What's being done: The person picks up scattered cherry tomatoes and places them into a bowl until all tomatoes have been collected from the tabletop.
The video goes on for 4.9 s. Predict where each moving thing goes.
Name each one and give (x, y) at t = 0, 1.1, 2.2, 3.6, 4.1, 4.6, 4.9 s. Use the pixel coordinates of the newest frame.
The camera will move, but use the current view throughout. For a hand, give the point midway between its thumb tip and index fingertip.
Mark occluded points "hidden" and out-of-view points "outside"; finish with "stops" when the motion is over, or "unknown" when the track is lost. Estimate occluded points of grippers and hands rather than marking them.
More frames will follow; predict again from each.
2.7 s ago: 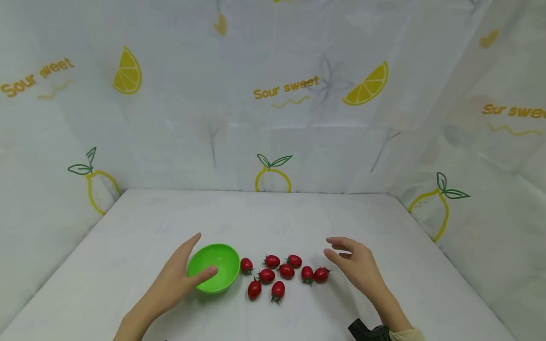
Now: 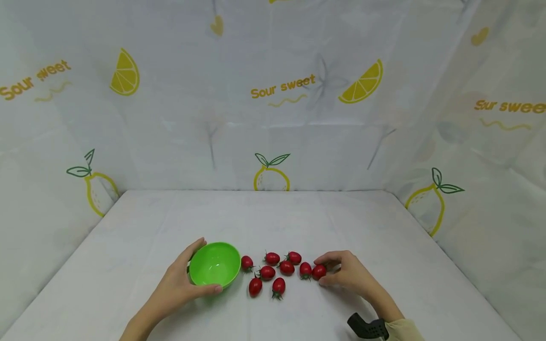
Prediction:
red cherry tomato: (319, 272) (323, 262) (255, 259) (211, 276) stops
right hand: (323, 275) (327, 264) (260, 260) (266, 250) (311, 249) (327, 251) (328, 253)

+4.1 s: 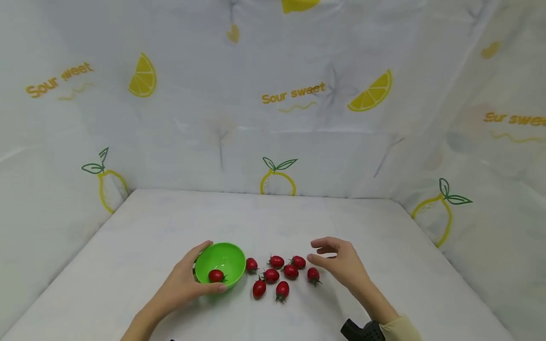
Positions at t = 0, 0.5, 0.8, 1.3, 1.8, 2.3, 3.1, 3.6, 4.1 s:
red cherry tomato: (216, 276) (216, 276) (216, 276) (216, 276) (216, 276) (220, 268) (224, 263) stops
right hand: (315, 253) (331, 256) (333, 258) (327, 262) (321, 265) (317, 271) (316, 277) (318, 274) (320, 265)

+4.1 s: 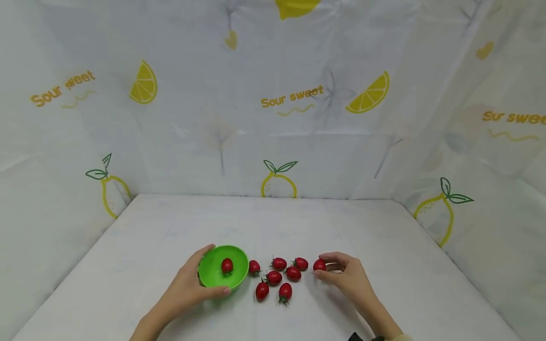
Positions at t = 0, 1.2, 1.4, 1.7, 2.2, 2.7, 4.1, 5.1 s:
red cherry tomato: (319, 266) (253, 258) (248, 262) (243, 266) (240, 268) (224, 280) stops
right hand: (322, 266) (256, 261) (250, 265) (246, 268) (243, 272) (243, 273) (299, 269) (292, 286)

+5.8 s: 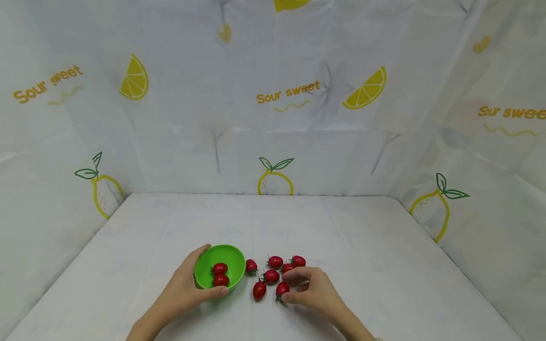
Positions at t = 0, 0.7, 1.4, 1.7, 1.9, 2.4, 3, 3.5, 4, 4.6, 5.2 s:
red cherry tomato: (282, 290) (284, 290) (285, 291) (285, 290) (285, 288) (282, 284) (273, 269) (255, 268) (244, 267) (240, 267) (237, 272)
right hand: (287, 289) (286, 291) (286, 292) (287, 291) (286, 289) (284, 286) (274, 270) (257, 270) (247, 268) (243, 267) (239, 273)

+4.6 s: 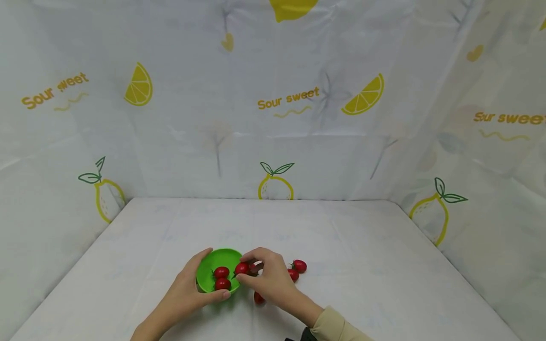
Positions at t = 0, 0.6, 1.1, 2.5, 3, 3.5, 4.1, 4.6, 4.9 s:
red cherry tomato: (241, 270) (238, 275) (237, 274) (232, 277) stops
right hand: (244, 270) (241, 276) (240, 275) (311, 254) (305, 261) (304, 264) stops

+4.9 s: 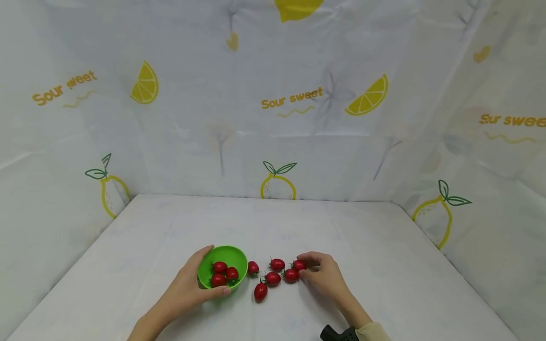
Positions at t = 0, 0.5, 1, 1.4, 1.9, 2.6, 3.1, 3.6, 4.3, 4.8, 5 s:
red cherry tomato: (299, 266) (299, 265) (299, 266) (301, 267) (303, 263) (303, 263) (303, 262) (298, 262) (268, 259) (256, 258) (252, 259)
right hand: (304, 267) (305, 267) (305, 269) (306, 269) (307, 265) (307, 264) (308, 264) (303, 262) (272, 260) (260, 259) (256, 260)

